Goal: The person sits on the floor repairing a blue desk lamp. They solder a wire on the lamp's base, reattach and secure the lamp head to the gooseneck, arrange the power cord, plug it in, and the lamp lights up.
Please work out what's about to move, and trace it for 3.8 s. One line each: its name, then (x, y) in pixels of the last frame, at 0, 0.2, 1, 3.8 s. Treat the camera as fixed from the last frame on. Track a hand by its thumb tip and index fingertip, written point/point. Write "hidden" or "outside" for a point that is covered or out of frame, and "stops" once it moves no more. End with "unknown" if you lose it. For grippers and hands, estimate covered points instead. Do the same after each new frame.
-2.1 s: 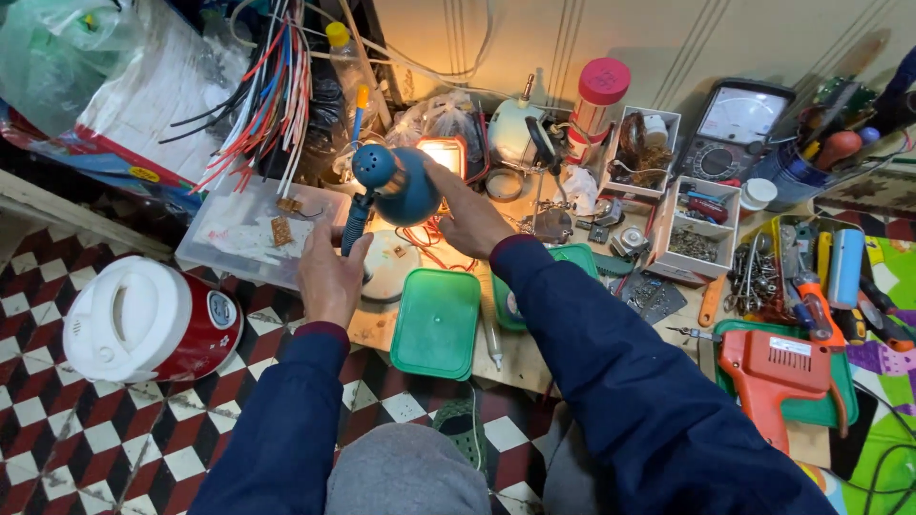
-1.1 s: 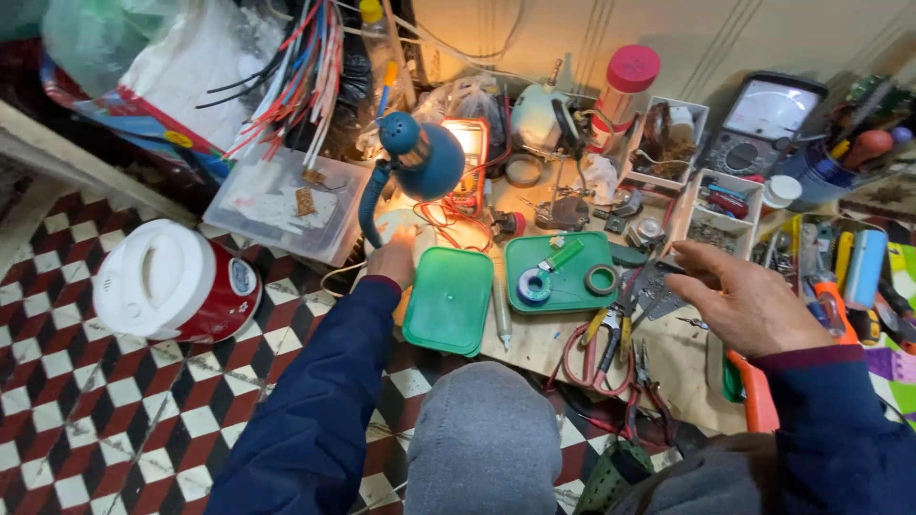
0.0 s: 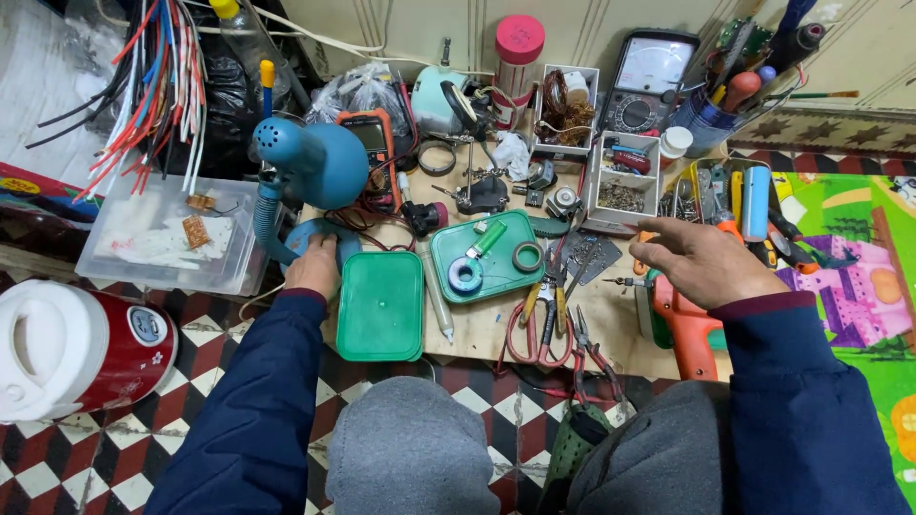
white lamp power cord: (255, 300) (255, 300) (255, 300) outside
left hand: (329, 264)/(333, 236) (329, 264)/(334, 232) (314, 291)/(316, 272) outside
right hand: (641, 251)/(638, 232) (644, 253)/(644, 233) (642, 245)/(643, 225) (594, 241)/(594, 216)

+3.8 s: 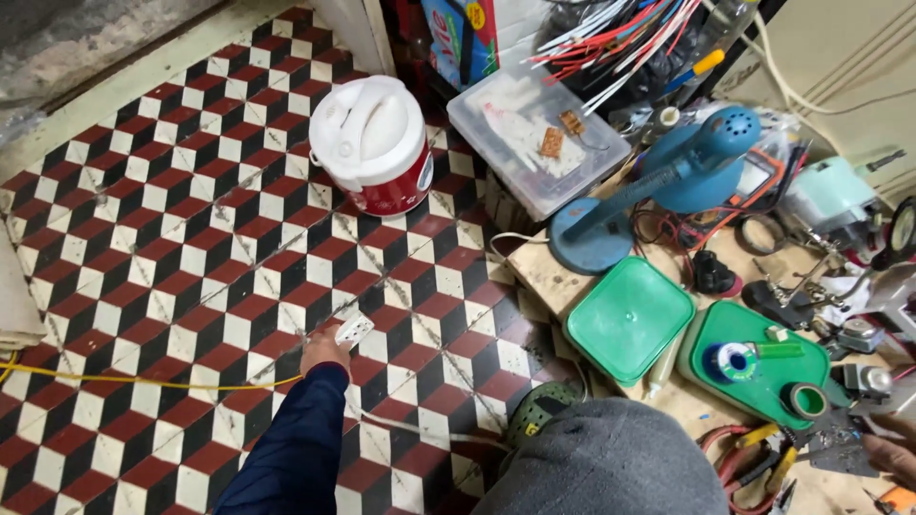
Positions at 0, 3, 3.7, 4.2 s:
white lamp power cord: (408, 428) (436, 359) (762, 287) (795, 357)
left hand: (346, 340)/(337, 327) (407, 318)/(400, 311) (710, 358)/(707, 345) (563, 289)/(563, 295)
right hand: (865, 435)/(876, 413) (756, 353)/(750, 318) (880, 279)/(830, 287) outside

